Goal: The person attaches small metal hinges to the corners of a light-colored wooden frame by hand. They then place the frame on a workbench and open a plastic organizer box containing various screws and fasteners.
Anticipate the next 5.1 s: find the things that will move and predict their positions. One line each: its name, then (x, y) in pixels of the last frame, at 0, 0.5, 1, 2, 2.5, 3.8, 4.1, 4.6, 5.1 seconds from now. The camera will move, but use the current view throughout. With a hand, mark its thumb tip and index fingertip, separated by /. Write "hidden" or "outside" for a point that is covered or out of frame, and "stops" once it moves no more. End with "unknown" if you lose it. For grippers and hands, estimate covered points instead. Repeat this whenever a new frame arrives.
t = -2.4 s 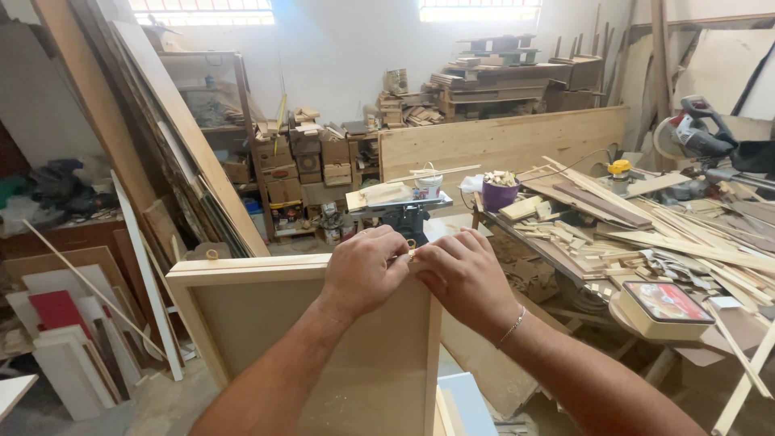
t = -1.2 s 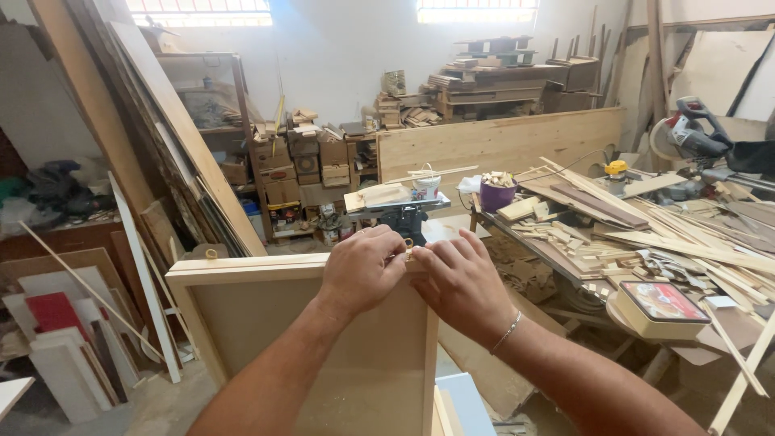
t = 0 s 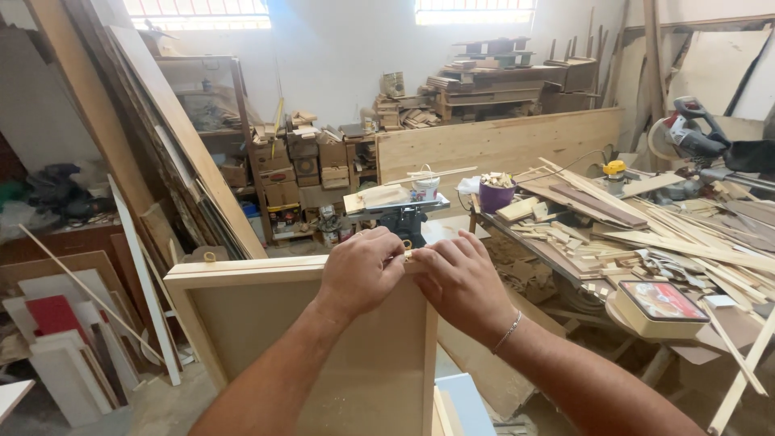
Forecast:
light wooden frame with brass hangers: (310, 355) (310, 354) (310, 356) (309, 357) (310, 359) (311, 369) (313, 367) (314, 370) (328, 369)
left hand: (404, 256)/(398, 260) (405, 258)/(397, 262) (404, 260)/(398, 265) (404, 257)/(401, 263) (403, 259)/(400, 264) (401, 265)/(399, 265) (402, 264)/(404, 259) (405, 265)/(406, 268) (400, 280)/(407, 280)
right hand: (415, 276)/(410, 255) (419, 275)/(412, 255) (421, 274)/(415, 257) (419, 273)/(411, 258) (423, 268)/(418, 262) (410, 265)/(413, 262) (411, 260)/(414, 259) (417, 259)/(416, 258) (505, 298)/(495, 274)

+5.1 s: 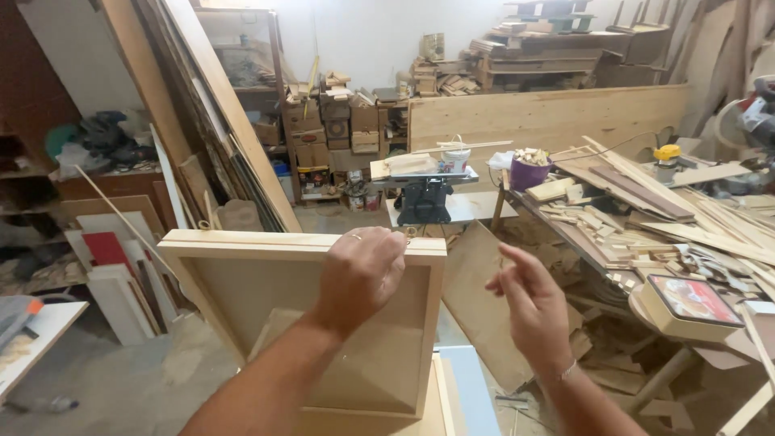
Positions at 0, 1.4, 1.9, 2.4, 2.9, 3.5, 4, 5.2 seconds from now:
light wooden frame with brass hangers: (315, 325) (325, 312) (280, 308) (270, 309) (272, 309) (266, 312) (261, 315) (252, 315)
left hand: (394, 249)/(400, 250) (275, 260)/(260, 277) (266, 259)/(253, 268) (271, 262)/(255, 279) (290, 255)/(259, 280) (286, 257)/(257, 284) (294, 261)/(259, 290) (288, 260)/(258, 289)
right hand: (503, 278)/(496, 252) outside outside outside outside outside outside outside

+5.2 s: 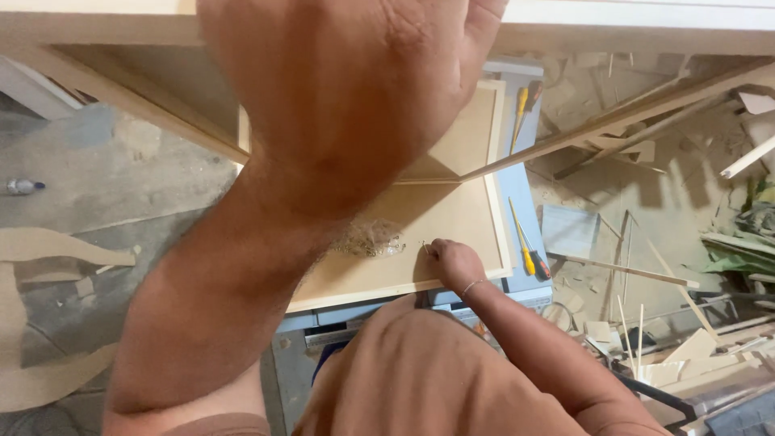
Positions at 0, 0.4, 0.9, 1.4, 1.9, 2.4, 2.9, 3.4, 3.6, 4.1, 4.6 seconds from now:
light wooden frame with brass hangers: (381, 94) (388, 95) (384, 101) (380, 99) (407, 76) (379, 90) (403, 82) (425, 74) (427, 79) (400, 86) (398, 90)
small clear bag of screws: (369, 239) (369, 239) (369, 239) (369, 239) (369, 239) (369, 239) (369, 239) (369, 239) (365, 240) (387, 226) (431, 212)
left hand: outside/(406, 24) outside/(409, 33) outside/(417, 16) outside/(424, 24) outside outside unknown
right hand: (437, 258)/(437, 263) (434, 251)/(436, 258) (422, 242)/(423, 246) (409, 249)/(404, 249) (582, 107)/(601, 77) outside (411, 237)/(409, 240) (393, 247)/(405, 230) (408, 236)/(405, 239) (412, 231)/(413, 240) (444, 207)/(442, 209)

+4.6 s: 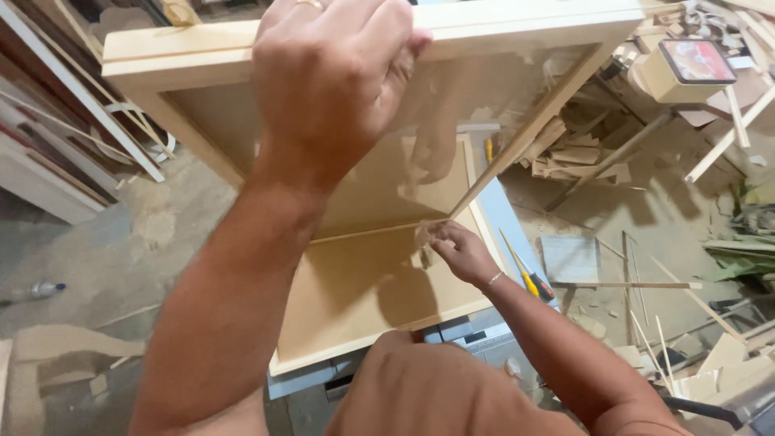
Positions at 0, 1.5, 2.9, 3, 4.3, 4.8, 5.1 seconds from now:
light wooden frame with brass hangers: (369, 133) (514, 103) (426, 142) (427, 143) (440, 332) (427, 394) (421, 395)
small clear bag of screws: (425, 245) hidden hidden hidden (487, 179) stops
left hand: (422, 26)/(385, 49) (498, 52)/outside (660, 115)/(591, 27) (678, 112)/(629, 12) outside/(391, 405) outside outside
right hand: (435, 239)/(434, 241) (504, 168)/(512, 154) (526, 113)/(524, 121) (526, 111)/(522, 116) (558, 304)/(554, 265) (547, 389)/(543, 367) (553, 403)/(523, 403)

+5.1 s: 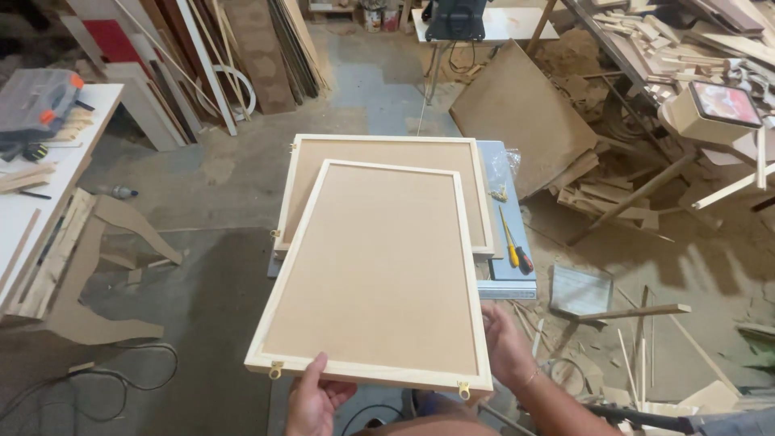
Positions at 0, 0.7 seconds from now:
left hand: (322, 355)/(333, 358) (287, 339)/(307, 346)
right hand: (489, 306)/(465, 306) (469, 322)/(461, 331)

